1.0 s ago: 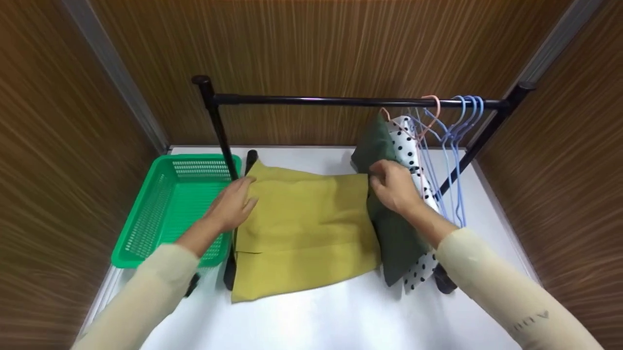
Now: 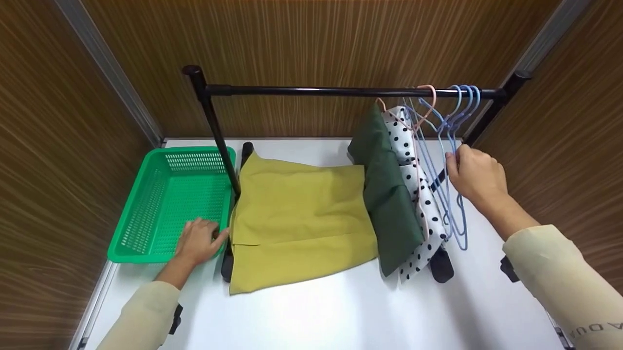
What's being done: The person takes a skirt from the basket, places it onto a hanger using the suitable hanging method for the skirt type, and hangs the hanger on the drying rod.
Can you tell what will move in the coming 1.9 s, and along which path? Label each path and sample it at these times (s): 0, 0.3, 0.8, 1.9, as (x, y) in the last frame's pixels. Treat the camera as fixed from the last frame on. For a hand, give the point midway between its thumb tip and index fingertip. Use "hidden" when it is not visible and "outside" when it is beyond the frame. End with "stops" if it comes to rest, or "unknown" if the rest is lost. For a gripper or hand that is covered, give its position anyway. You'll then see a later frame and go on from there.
blue wire hanger: (455, 160) (457, 160) (455, 160) (387, 181)
right hand: (459, 157) (464, 154) (461, 160) (382, 179)

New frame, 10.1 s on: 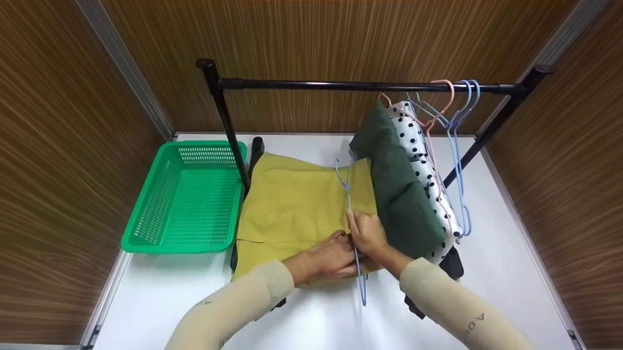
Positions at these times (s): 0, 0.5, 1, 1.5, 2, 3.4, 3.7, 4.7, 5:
mustard yellow skirt: (301, 212) (306, 221) (306, 221) (301, 214) (300, 213) (327, 222) (323, 222) (333, 207) (327, 206)
blue wire hanger: (349, 206) (349, 208) (341, 217) (338, 217) (338, 216) (318, 209) (318, 207) (339, 174) (339, 176)
left hand: (364, 257) (344, 189) (350, 199) (345, 206) (347, 205) (324, 197) (325, 190) (344, 139) (345, 144)
right hand: (354, 216) (354, 221) (354, 225) (376, 221) (366, 208) (379, 191) (383, 203) (362, 187) (342, 203)

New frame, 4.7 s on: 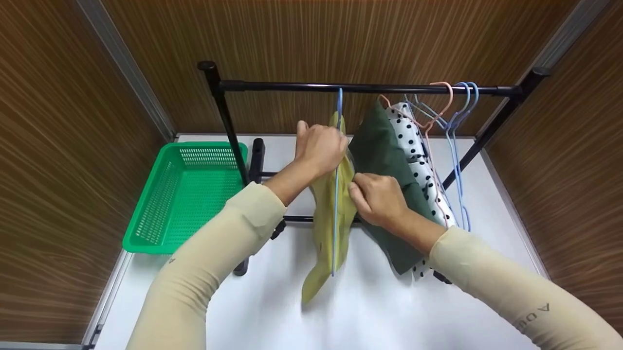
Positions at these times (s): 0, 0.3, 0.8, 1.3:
mustard yellow skirt: (328, 209) (323, 209) (328, 210) (344, 190)
blue wire hanger: (338, 175) (338, 177) (348, 178) (368, 156)
left hand: (343, 141) (343, 145) (348, 153) (323, 158)
right hand: (360, 188) (340, 203) (352, 202) (377, 188)

